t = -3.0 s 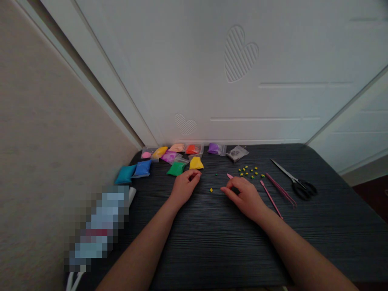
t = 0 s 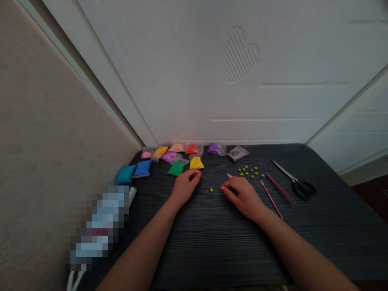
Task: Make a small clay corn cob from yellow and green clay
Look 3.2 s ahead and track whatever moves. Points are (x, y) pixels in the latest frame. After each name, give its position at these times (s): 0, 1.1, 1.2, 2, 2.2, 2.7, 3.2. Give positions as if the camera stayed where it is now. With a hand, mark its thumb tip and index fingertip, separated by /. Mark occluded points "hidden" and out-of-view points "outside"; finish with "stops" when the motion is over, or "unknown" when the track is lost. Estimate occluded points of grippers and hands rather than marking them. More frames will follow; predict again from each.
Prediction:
right hand: (224, 189)/(223, 191) (225, 193)/(222, 185) (226, 191)/(221, 186) (228, 196)/(222, 195) (227, 196)/(223, 194) (225, 198)/(219, 191) (223, 199)/(217, 191)

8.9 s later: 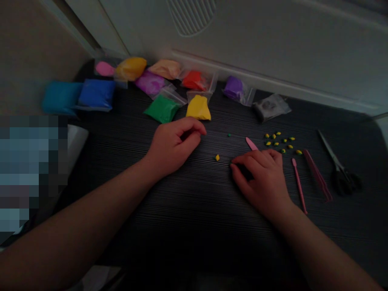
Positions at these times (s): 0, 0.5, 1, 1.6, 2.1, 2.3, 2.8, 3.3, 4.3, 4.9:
right hand: (235, 167)/(233, 164) (237, 172)/(236, 167) (238, 179)/(231, 167) (235, 180)/(228, 167) (235, 179)/(229, 166) (235, 179)/(229, 166) (239, 174)/(235, 159) (236, 177)/(230, 164) stops

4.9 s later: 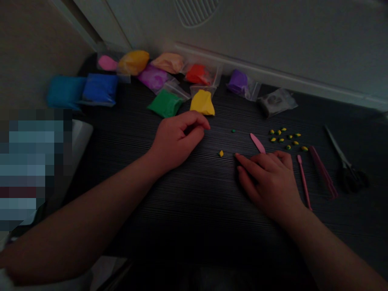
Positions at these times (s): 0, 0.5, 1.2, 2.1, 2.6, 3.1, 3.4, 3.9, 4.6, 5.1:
right hand: (239, 173)/(233, 158) (237, 177)/(231, 161) (238, 178)/(231, 163) (238, 173)/(234, 157) (239, 164)/(236, 154) (240, 167)/(235, 157) stops

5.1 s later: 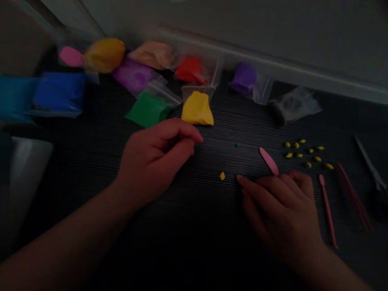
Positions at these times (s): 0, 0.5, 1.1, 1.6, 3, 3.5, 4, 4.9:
right hand: (245, 195)/(238, 180) (245, 197)/(238, 180) (256, 199)/(252, 187) unknown

